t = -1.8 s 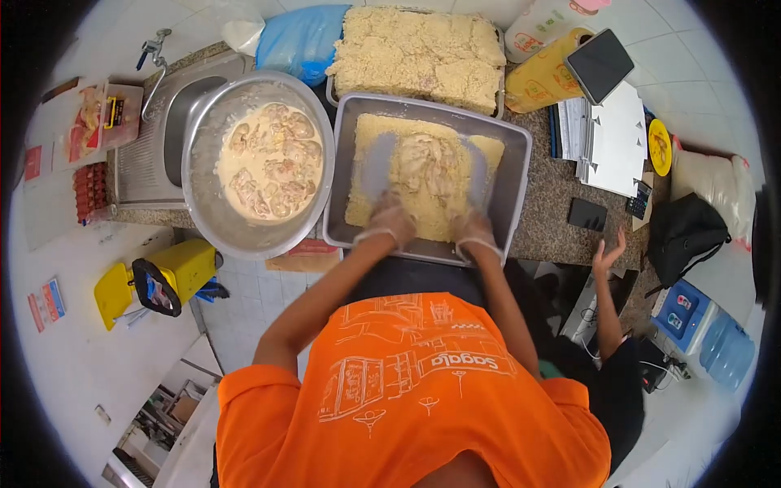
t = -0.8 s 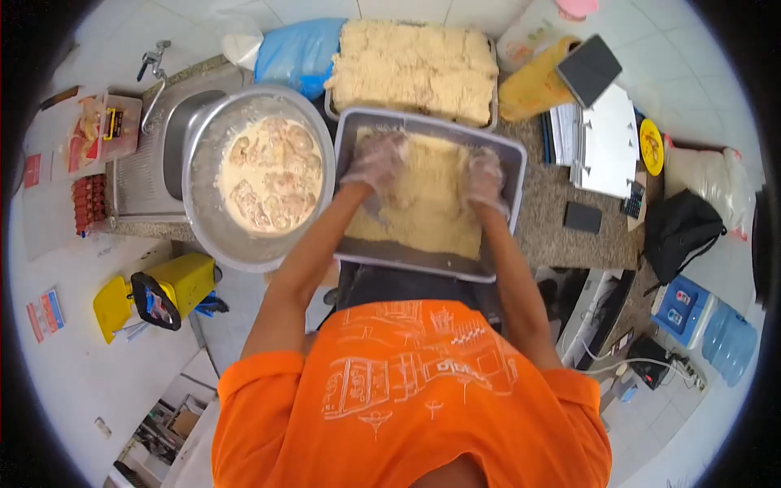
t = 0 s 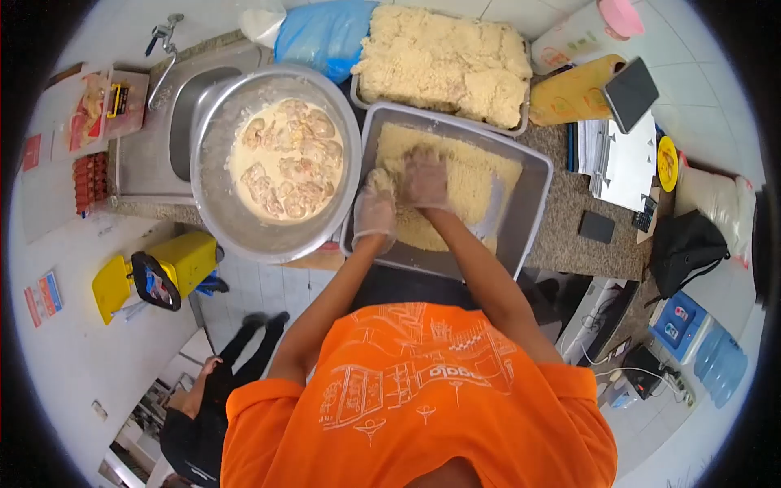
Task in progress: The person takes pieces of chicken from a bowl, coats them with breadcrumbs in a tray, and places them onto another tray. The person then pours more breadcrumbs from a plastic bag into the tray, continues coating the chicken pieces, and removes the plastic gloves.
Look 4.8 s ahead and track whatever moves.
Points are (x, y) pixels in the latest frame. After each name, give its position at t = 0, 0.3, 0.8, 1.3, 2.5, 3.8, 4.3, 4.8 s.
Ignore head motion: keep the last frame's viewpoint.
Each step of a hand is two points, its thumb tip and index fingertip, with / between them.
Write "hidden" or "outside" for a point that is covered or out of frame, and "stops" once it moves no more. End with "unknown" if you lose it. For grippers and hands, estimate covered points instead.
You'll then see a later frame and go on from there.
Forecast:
chicken piece: (422, 171) (411, 164) (422, 179) (424, 160) (426, 179) (452, 62) hidden hidden
chicken piece: (382, 182) (379, 177) (381, 172) hidden (376, 172) (388, 167) (466, 159) (452, 172)
left hand: (390, 185)/(385, 180) (390, 198)/(383, 194) (395, 200)/(388, 189) (393, 197)/(385, 186) (386, 181)/(386, 169) (400, 179)/(395, 151) (410, 164)/(409, 144) (399, 185)/(398, 171)
right hand: (402, 168)/(410, 149) (392, 173)/(393, 152) (427, 191)/(434, 158) (434, 205)/(443, 203) (437, 163)/(422, 146) (441, 53)/(449, 56) (469, 174)/(473, 146) (461, 190)/(452, 170)

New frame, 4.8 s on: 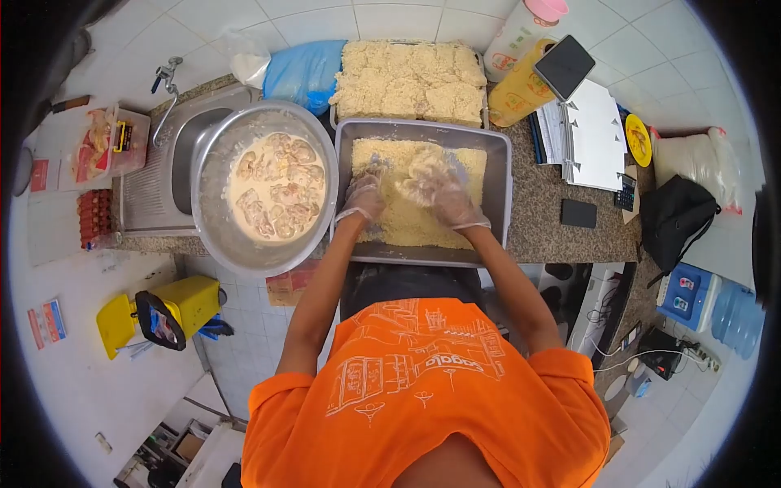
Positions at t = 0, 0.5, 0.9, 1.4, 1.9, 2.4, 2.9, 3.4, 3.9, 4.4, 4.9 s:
blue plastic bag of breadcrumbs: (303, 73) (303, 73) (303, 73) (303, 73) (303, 73) (303, 73) (303, 73) (303, 73) (303, 73) (295, 71) (272, 68)
chicken piece: (423, 178) (434, 192) (423, 174) (420, 194) (443, 141) (423, 70) hidden hidden hidden hidden hidden
left hand: (377, 197)/(375, 186) (424, 224)/(424, 217) (374, 210)/(371, 201) (372, 192)/(372, 184) (383, 189)/(373, 173) (381, 198)/(370, 188) (399, 181)/(390, 169) (423, 174)/(442, 168) (382, 193)/(383, 181) (286, 222)/(278, 203) (253, 160)/(239, 147)
right hand: (433, 193)/(421, 175) (445, 191)/(451, 188) (413, 167)/(418, 156) (443, 175)/(451, 161) (454, 131)/(436, 108) (425, 72)/(422, 66) (433, 110)/(437, 115) (424, 167)/(424, 175) (390, 120)/(397, 114) (311, 84)/(310, 83) (299, 42)/(291, 37)

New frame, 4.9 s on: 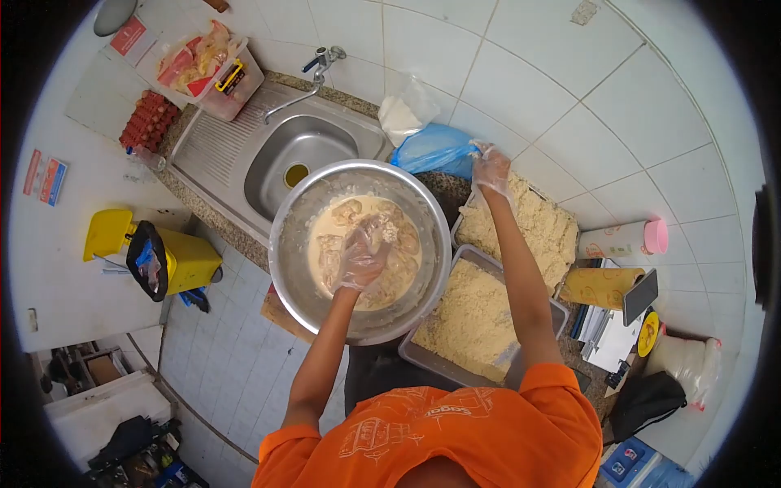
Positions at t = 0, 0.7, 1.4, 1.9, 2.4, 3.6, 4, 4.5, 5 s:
blue plastic bag of breadcrumbs: (437, 151) (435, 136) (486, 222) (522, 375) (490, 356) (509, 348) (499, 361) stops
left hand: (383, 238)/(374, 214) (301, 195)/(297, 181) (435, 209)/(403, 144) (528, 316)/(517, 297) (486, 288)/(465, 269) (489, 321)/(487, 307) (494, 353)/(492, 346) (498, 375)/(493, 350) (467, 348)/(466, 335)
right hand: (476, 149)/(472, 138) (471, 127)/(475, 118) (579, 212)/(582, 189) (542, 371)/(549, 333) (528, 347)/(527, 328) (551, 361)/(540, 360) (531, 356)/(524, 345) (533, 347)/(529, 344) (541, 377)/(542, 363)

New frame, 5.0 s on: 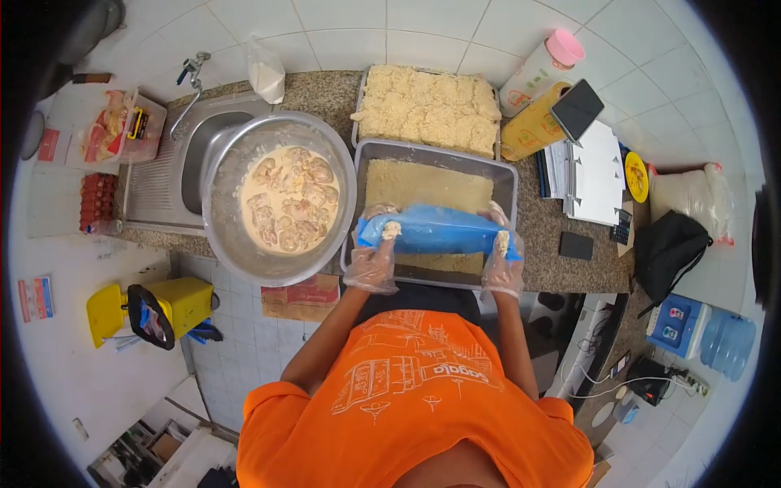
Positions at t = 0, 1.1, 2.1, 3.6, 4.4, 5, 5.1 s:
blue plastic bag of breadcrumbs: (437, 231) (543, 219) (546, 225) stops
chicken piece: hidden hidden (303, 216) (444, 216) (456, 205) stops
chicken piece: hidden hidden (283, 233) (420, 204) (415, 197) (419, 194) (414, 198)
left hand: (391, 230)/(387, 219) (569, 275)/(569, 248) (274, 241)/(274, 233) (399, 234)/(393, 222) (427, 216)/(427, 189) (411, 215)/(425, 197) (403, 235)/(410, 223)
right hand: (491, 230)/(488, 216) (574, 207)/(573, 194) (303, 221)/(309, 217) (462, 233)/(473, 223) (440, 219)/(443, 196) (455, 223)/(450, 205) (464, 234)/(464, 226)

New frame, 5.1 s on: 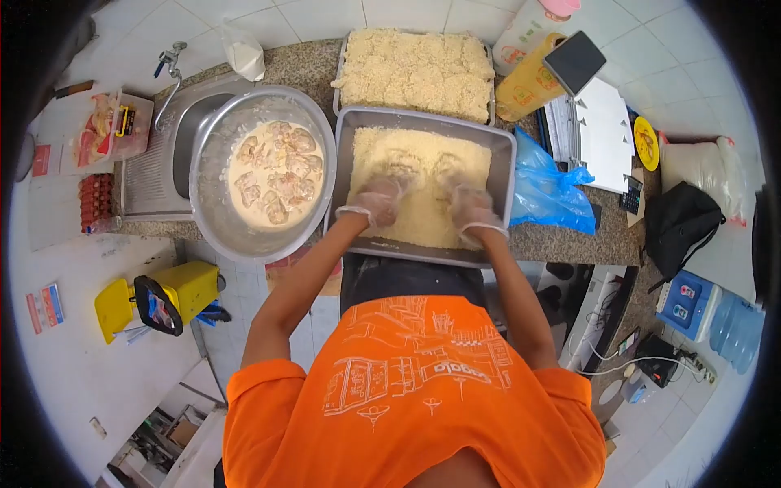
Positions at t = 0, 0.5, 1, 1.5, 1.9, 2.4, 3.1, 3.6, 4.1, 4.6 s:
chicken piece: (449, 167) (470, 157) (449, 173) (459, 190) (463, 199) (484, 95) (458, 81) hidden hidden hidden
chicken piece: (402, 163) (399, 155) (400, 175) (399, 188) (403, 191) (421, 164) (395, 181) (431, 175) (474, 96) hidden
left hand: (392, 204)/(400, 190) (411, 174)/(403, 166) (421, 185)/(416, 155) (388, 191)/(388, 175) (388, 192)/(390, 175) (401, 168)/(409, 145) (384, 187)/(392, 172) (391, 166)/(399, 139) (387, 174)/(390, 139) (405, 143)/(413, 140)
right hand: (456, 200)/(457, 192) (453, 168)/(464, 167) (432, 181)/(438, 159) (459, 197)/(464, 188) (478, 200)/(469, 174) (505, 101)/(492, 74) (465, 77)/(457, 74) (438, 187)/(443, 165) (465, 88)/(482, 77) (431, 145)/(435, 136)

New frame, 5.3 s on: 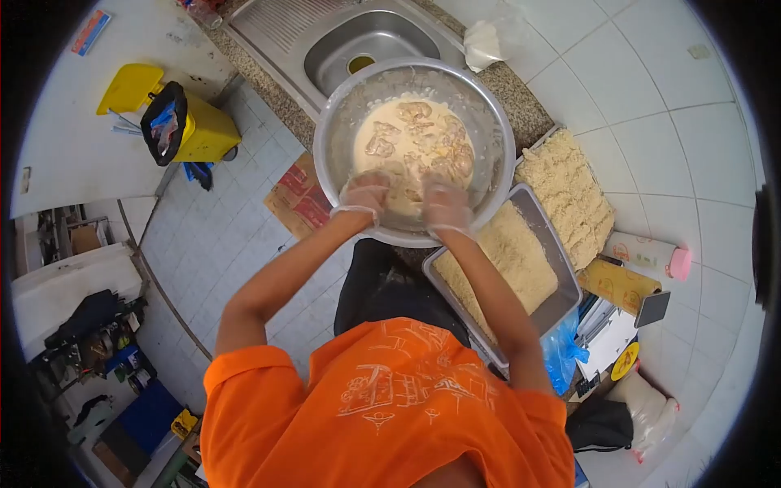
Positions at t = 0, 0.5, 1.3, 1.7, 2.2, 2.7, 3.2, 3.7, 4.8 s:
chicken piece: hidden (385, 151) (401, 158) (409, 147) (509, 275) (503, 265) (503, 255) (480, 255) hidden
chicken piece: hidden (428, 167) (434, 160) (440, 150) (526, 289) (519, 279) (526, 284) (518, 297) hidden
left hand: (390, 193)/(389, 183) (390, 167)/(384, 163) (385, 158)/(384, 150) (392, 150)/(396, 136) (509, 258)/(513, 255) (479, 298)/(476, 290) (513, 274)/(522, 248) (484, 271)/(489, 259) (497, 267)/(489, 266)
right hand: (433, 190)/(434, 182) (422, 174)/(425, 162) (444, 159)/(446, 146) (451, 157)/(456, 141) (535, 287)/(544, 267) (505, 305)/(511, 307) (515, 276)/(535, 269) (512, 298)/(524, 289) (505, 274)/(509, 272)

